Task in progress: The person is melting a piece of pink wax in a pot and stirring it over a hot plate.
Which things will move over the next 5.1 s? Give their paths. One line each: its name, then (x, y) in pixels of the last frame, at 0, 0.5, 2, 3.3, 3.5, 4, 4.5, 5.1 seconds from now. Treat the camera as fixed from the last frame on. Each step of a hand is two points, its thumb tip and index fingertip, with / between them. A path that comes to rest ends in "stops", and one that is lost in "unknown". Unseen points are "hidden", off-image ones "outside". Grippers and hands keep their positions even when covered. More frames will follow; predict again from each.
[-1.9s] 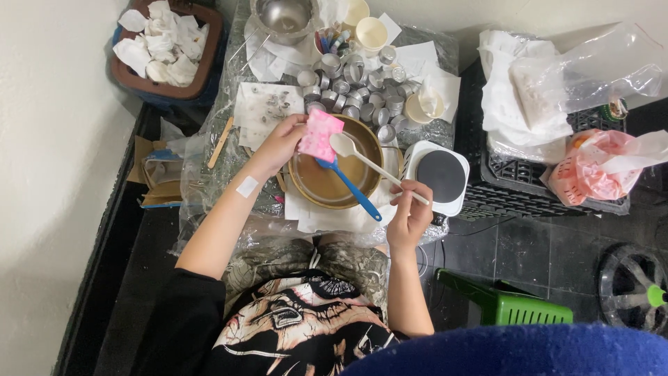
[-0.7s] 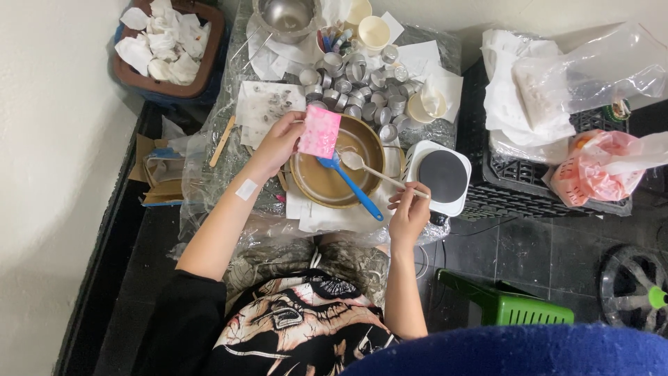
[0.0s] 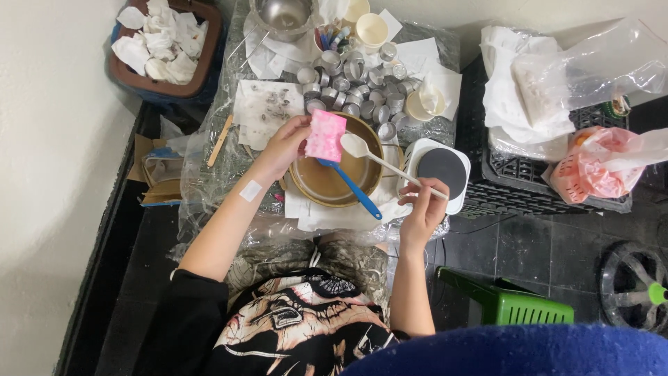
white plastic spoon: (391, 167) (395, 155) (385, 178) (387, 156) (396, 155) (388, 181) (395, 180) (394, 175)
left hand: (309, 128)/(316, 122) (315, 132)/(323, 123) (311, 131)/(320, 127) (312, 128)/(327, 133) (309, 127)/(324, 132) (311, 129)/(317, 125) (309, 126)/(316, 120) (309, 124)/(317, 119)
right hand: (429, 187)/(425, 182) (424, 178)/(423, 171) (409, 185)/(406, 182) (416, 181)/(415, 175) (423, 181)/(421, 173) (414, 187)/(411, 185) (422, 199)/(421, 194) (426, 199)/(423, 192)

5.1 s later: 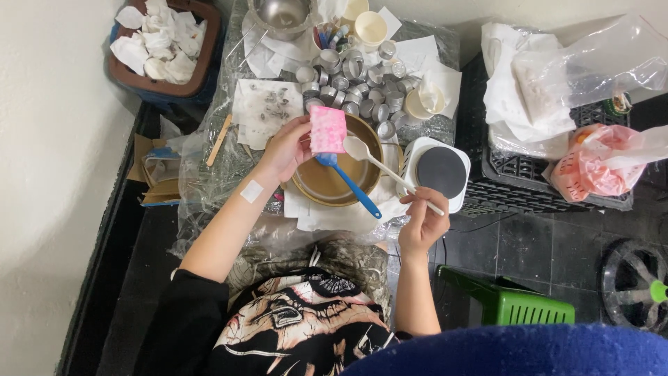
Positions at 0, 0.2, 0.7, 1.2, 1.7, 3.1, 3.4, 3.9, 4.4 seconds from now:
right hand: (424, 197)/(422, 191) (422, 199)/(419, 194) (410, 191)/(408, 187) (427, 199)/(424, 195) (427, 188)/(424, 183) (414, 192)/(412, 191) (422, 194)/(419, 191) (436, 193)/(432, 189) (416, 196)/(414, 190)

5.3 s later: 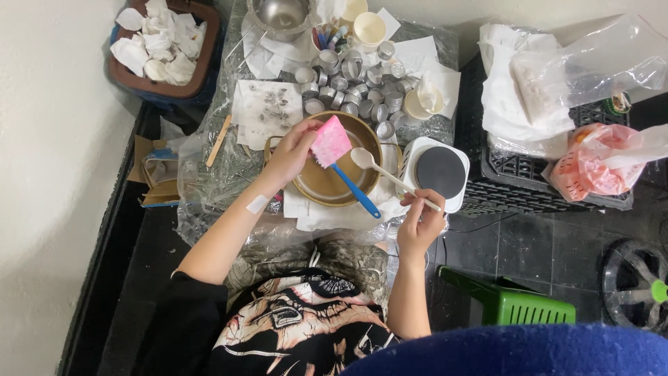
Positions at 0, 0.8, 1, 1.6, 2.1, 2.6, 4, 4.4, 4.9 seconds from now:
pink wax block: (330, 142) (329, 150) (324, 148) (321, 155) (326, 154) (334, 153) (333, 127) (322, 120) (253, 104)
white plastic spoon: (396, 180) (375, 182) (369, 182) (370, 184) (381, 189) (390, 181) (381, 184) stops
left hand: (314, 133)/(323, 127) (316, 143)/(319, 141) (311, 140)/(316, 137) (308, 139)/(317, 141) (313, 133)/(323, 137) (328, 133)/(333, 138) (309, 109)/(320, 108) (299, 117)/(310, 111) (223, 91)/(239, 89)
right hand: (420, 197)/(419, 192) (388, 200)/(392, 190) (380, 208)/(391, 193) (387, 209)/(395, 194) (403, 200)/(401, 194) (413, 202)/(406, 198) (395, 211)/(391, 210) (404, 199)/(399, 189) (406, 205)/(399, 194)

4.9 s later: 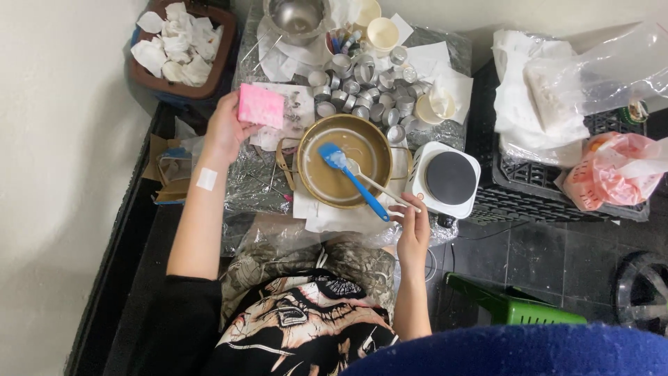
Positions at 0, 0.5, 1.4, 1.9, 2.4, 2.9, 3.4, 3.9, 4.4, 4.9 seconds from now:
pink wax block: (261, 106) (257, 107) (254, 120) stops
white plastic spoon: (381, 188) (376, 188) (385, 184) (390, 188) (400, 186) (384, 181) (344, 170) (258, 149) (270, 152) (269, 149)
left hand: (232, 93)/(248, 91) (230, 106)/(246, 99) (243, 139)/(248, 136) (343, 208)/(345, 194) (339, 205)/(342, 193) (348, 198)/(350, 196) (347, 195)/(345, 193) (264, 168)/(259, 170) (270, 168)/(263, 173) (267, 161)/(260, 164)
right hand: (411, 208)/(404, 197) (401, 209)/(396, 198) (408, 208)/(406, 196) (412, 214)/(410, 207) (422, 215)/(419, 208) (416, 216)/(414, 205) (340, 228)/(346, 212) (374, 210)/(379, 202) (386, 192)/(388, 192) (383, 194)/(385, 193)

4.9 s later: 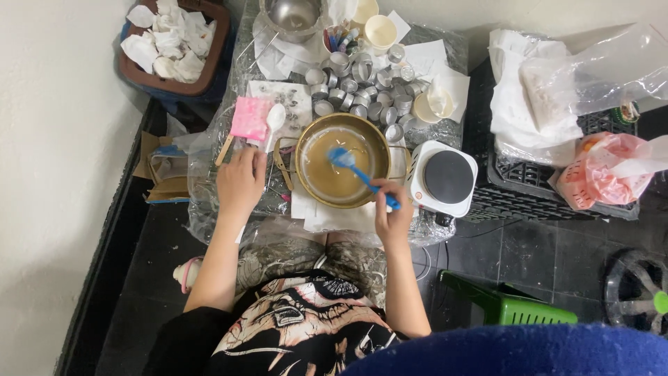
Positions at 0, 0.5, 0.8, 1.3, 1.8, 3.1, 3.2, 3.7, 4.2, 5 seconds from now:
blue silicone spatula: (365, 178) (381, 170) (391, 177) (379, 199) (391, 191) (373, 181) (384, 188) (372, 136) (361, 124) (393, 149)
left hand: (265, 156)/(258, 160) (288, 154)/(290, 150) (282, 161)/(275, 156) (285, 165)/(279, 166) (288, 168)/(282, 169) (293, 169)/(287, 173) stops
right hand: (383, 189)/(385, 189) (388, 179)/(403, 177) (399, 181)/(413, 181) (390, 200)/(398, 201) (405, 193)/(412, 197) (390, 183)/(399, 187) (398, 185)/(407, 187) (376, 128)/(385, 118) (368, 107)/(377, 97) (397, 137)/(411, 133)

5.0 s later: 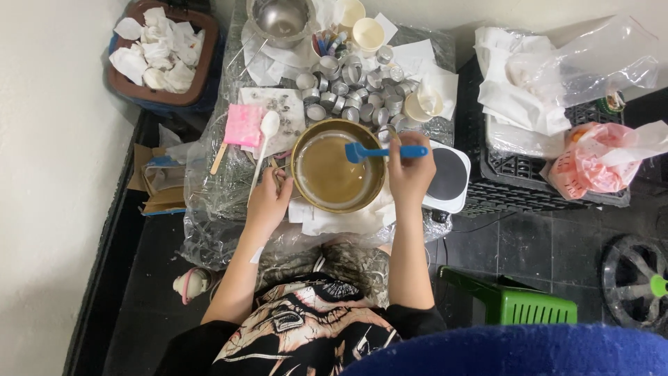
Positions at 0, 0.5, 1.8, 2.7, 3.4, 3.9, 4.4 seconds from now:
blue silicone spatula: (385, 153) (371, 138) (368, 147) (352, 128) (380, 134) (347, 125) (330, 130)
right hand: (389, 141)/(402, 137) (382, 126)/(385, 131) (377, 135)/(388, 135) (356, 117)/(367, 115) (382, 124)/(393, 124) (347, 113)/(356, 119) (326, 123)/(338, 119)

